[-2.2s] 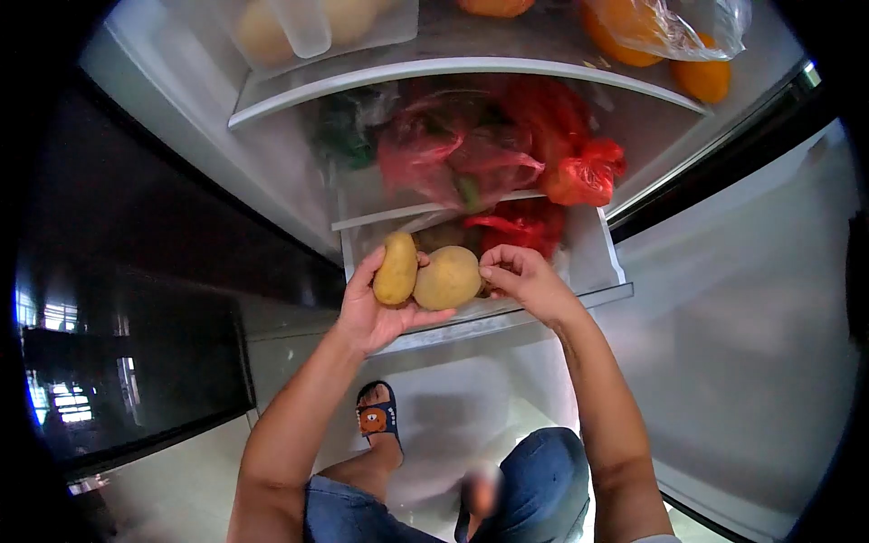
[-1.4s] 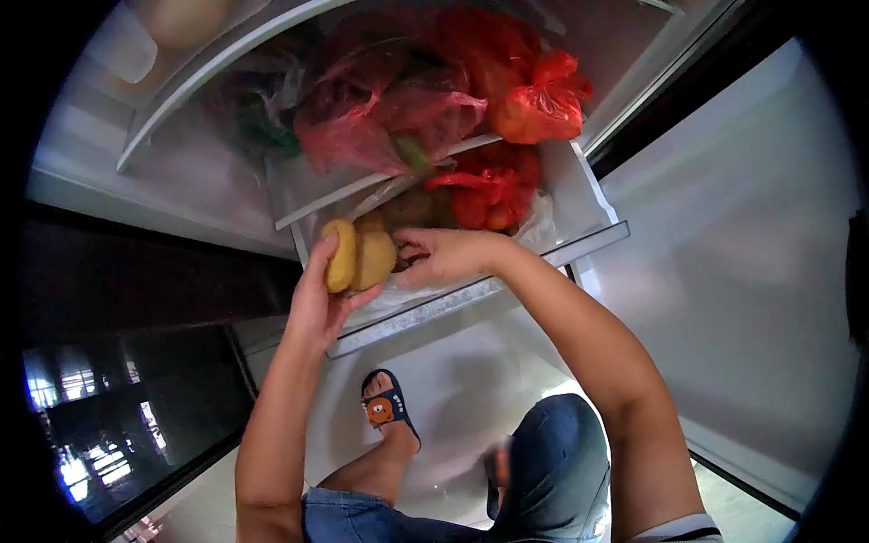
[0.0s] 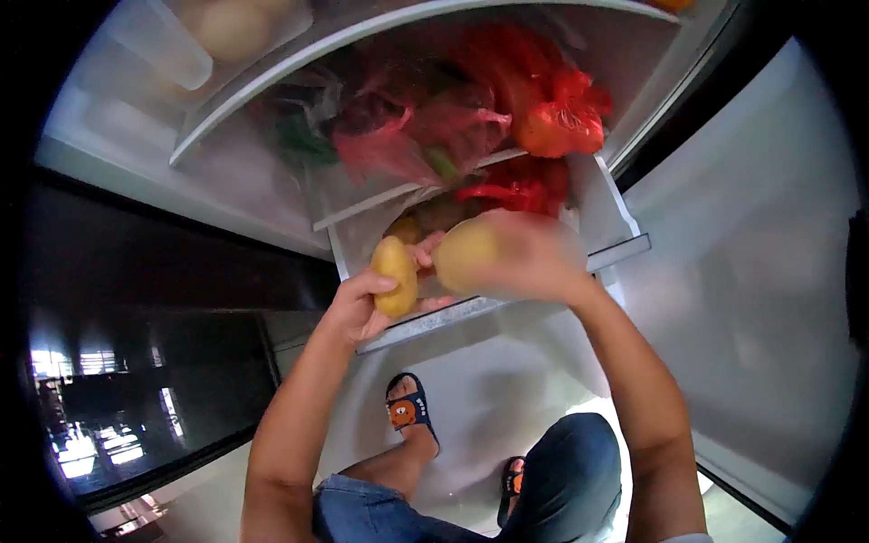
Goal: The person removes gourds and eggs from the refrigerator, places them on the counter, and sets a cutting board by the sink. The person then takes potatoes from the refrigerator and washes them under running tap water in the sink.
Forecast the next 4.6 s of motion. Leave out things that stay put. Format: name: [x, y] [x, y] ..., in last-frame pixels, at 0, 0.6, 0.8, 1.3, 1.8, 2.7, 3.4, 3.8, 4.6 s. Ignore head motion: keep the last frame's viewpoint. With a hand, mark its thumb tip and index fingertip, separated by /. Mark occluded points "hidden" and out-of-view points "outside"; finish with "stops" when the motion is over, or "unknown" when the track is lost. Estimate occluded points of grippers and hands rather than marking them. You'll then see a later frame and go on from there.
oblong yellow potato: [394, 277] [342, 319] [340, 318] [339, 318] [319, 349] [310, 531] hidden hidden hidden
round tan potato: [467, 255] [400, 301] [400, 300] [397, 299] [384, 326] [503, 503] hidden hidden hidden
clear refrigerator crisper drawer: [486, 244] [486, 244] [486, 244] [486, 244] [471, 240] [468, 212] [468, 212] [468, 212] hidden
left hand: [393, 285]/[425, 256] [325, 320]/[368, 297] [323, 320]/[369, 296] [324, 322]/[369, 296] [297, 357]/[347, 317] [257, 514]/[389, 448] unknown
right hand: [470, 276]/[476, 226] [498, 321]/[510, 325] [496, 318]/[501, 320] [491, 332]/[501, 326] [495, 342]/[488, 327] [641, 345]/[602, 334] unknown

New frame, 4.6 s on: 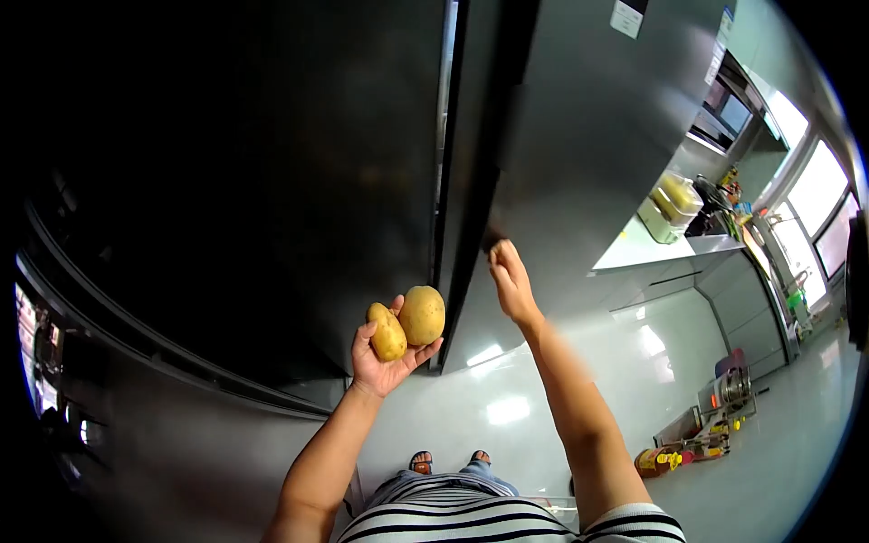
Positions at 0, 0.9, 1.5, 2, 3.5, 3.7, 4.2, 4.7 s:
oblong yellow potato: [386, 333] [723, 279] [764, 254] [788, 259] [797, 256] stops
round tan potato: [422, 315] [682, 312] [739, 286] [772, 283] [784, 271] [782, 272] [781, 272] [784, 280]
dark refrigerator door with shelves: [577, 149] [620, 187] hidden hidden hidden hidden hidden hidden
left hand: [372, 322]/[401, 301] [666, 292]/[677, 295] [736, 269]/[739, 275] [772, 268]/[773, 275] [782, 263]/[782, 267] [780, 264]/[780, 268] [779, 266]/[779, 270] [783, 273]/[783, 278]
right hand: [495, 266]/[497, 266] [684, 319]/[670, 317] [743, 290]/[738, 289] [773, 289]/[771, 289] [769, 286]/[767, 288] [766, 292]/[766, 297] [785, 278]/[788, 281] [796, 286]/[798, 287]

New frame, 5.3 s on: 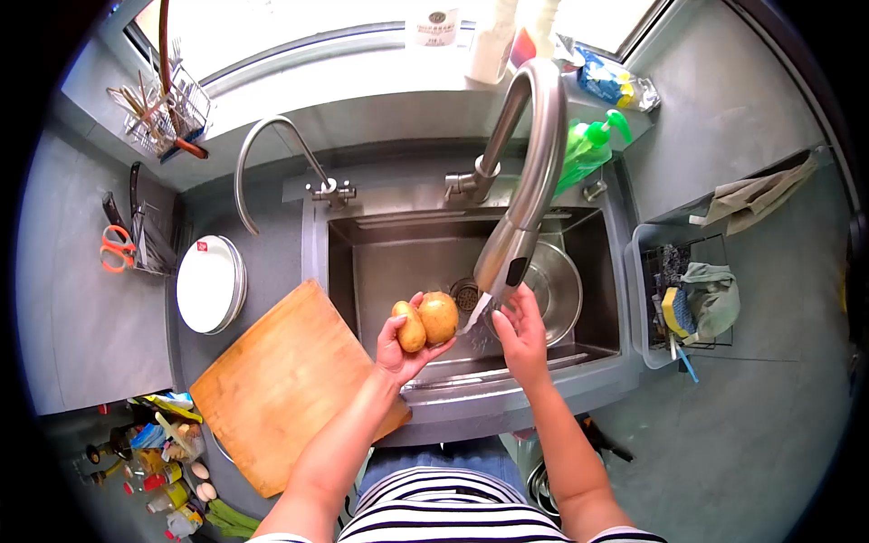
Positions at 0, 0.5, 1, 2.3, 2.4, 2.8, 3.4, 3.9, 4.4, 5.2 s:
oblong yellow potato: [409, 327] [424, 324] [416, 277] stops
round tan potato: [437, 318] [457, 328] [457, 328] [444, 333] [446, 333] [448, 333] [452, 331] [453, 332] [454, 326] [448, 330]
left hand: [404, 317]/[423, 297] [423, 307]/[420, 314] [444, 311]/[451, 313] [422, 314]/[431, 312] [424, 313]/[433, 311] [426, 313]/[435, 310] [447, 307]/[455, 317] [475, 340]/[449, 314] [438, 320]/[445, 311] [444, 336]/[444, 314]
right hand: [493, 318]/[507, 280] [454, 318]/[455, 315] [455, 344]/[466, 316] [458, 337]/[454, 316] [460, 338]/[454, 316] [456, 337]/[457, 315] [467, 315]/[453, 332] [479, 314]/[461, 334] [468, 318]/[466, 310] [473, 301]/[455, 329]

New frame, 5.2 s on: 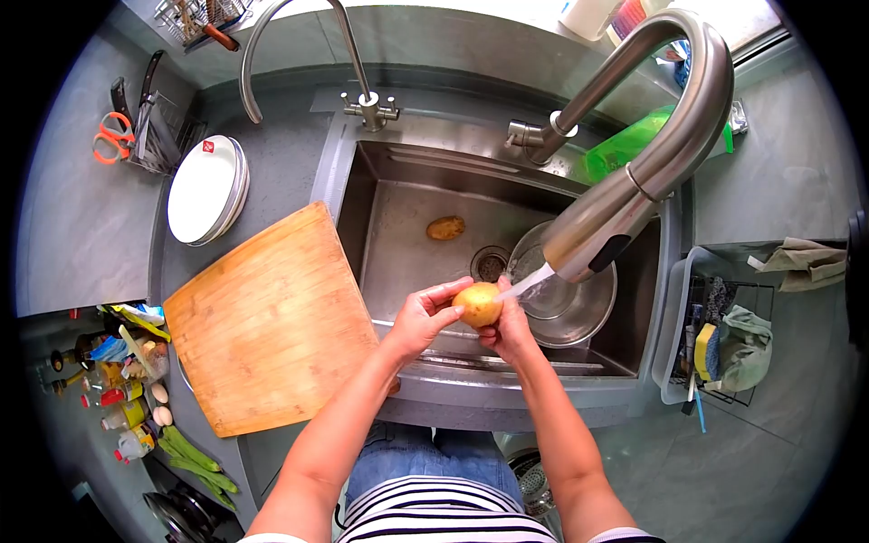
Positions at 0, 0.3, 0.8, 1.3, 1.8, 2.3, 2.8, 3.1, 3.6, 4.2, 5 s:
oblong yellow potato: [445, 228] [445, 228] [445, 228] [445, 228] [431, 238] [446, 263] [468, 294] [485, 313] [489, 310] [477, 301] [479, 295]
round tan potato: [478, 304] [476, 304] [472, 292] [429, 280] [415, 291] stops
left hand: [464, 308]/[470, 281] [470, 312]/[472, 282] [463, 287]/[463, 274] [409, 259]/[403, 236] [392, 248]/[372, 229] [418, 260]/[392, 244] [480, 277]/[474, 278] [489, 267]/[487, 297] [488, 266]/[484, 284] [464, 268]/[477, 281] [488, 302]/[473, 262]
right hand: [507, 275]/[477, 302] [503, 280]/[475, 304] [479, 286]/[479, 279] [422, 282]/[445, 270] [433, 261]/[447, 243] [440, 274]/[465, 262] [467, 312]/[481, 287] [469, 334]/[465, 323] [471, 318]/[488, 302] [483, 308]/[479, 305] [480, 322]/[496, 288]

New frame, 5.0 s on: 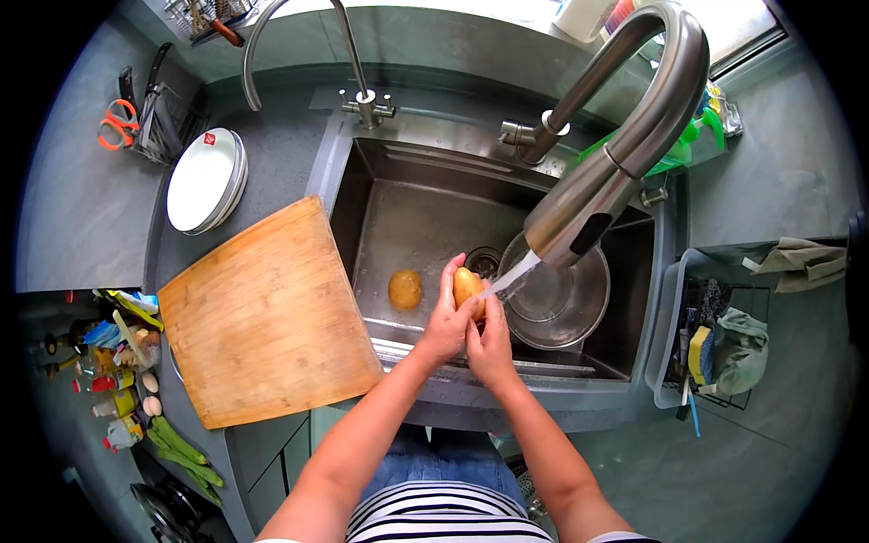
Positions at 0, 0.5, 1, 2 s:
left hand: [477, 297]/[462, 257] [473, 297]/[466, 257] [472, 286]/[474, 275] [445, 267]/[457, 280]

